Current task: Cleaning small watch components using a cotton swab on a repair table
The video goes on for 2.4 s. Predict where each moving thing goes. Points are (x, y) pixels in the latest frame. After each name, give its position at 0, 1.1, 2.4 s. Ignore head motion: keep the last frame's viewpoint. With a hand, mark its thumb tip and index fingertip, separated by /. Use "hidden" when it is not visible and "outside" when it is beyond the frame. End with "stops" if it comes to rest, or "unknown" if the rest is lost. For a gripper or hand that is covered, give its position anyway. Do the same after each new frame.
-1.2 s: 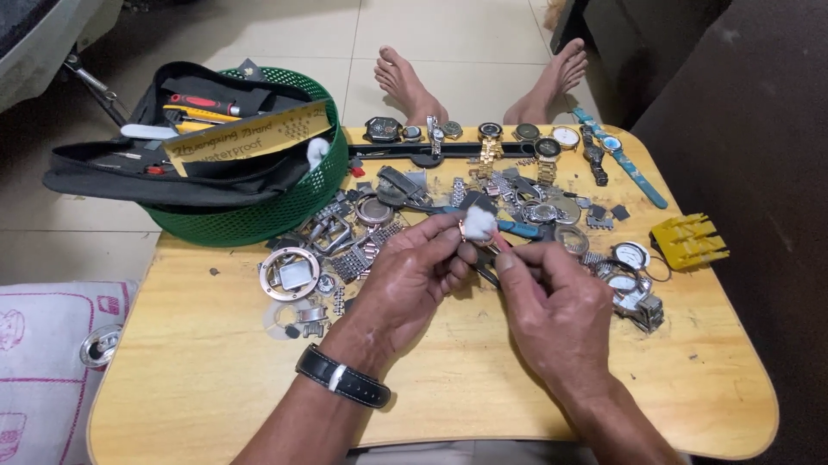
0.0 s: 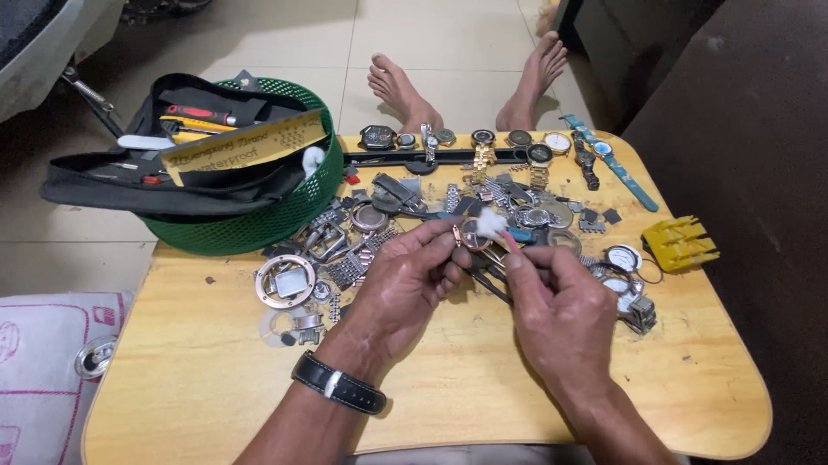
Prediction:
pink-handled cotton swab: (499, 230) (498, 229) (480, 238)
right hand: (514, 264)/(513, 260) (514, 265)/(515, 263) (502, 270)/(500, 272)

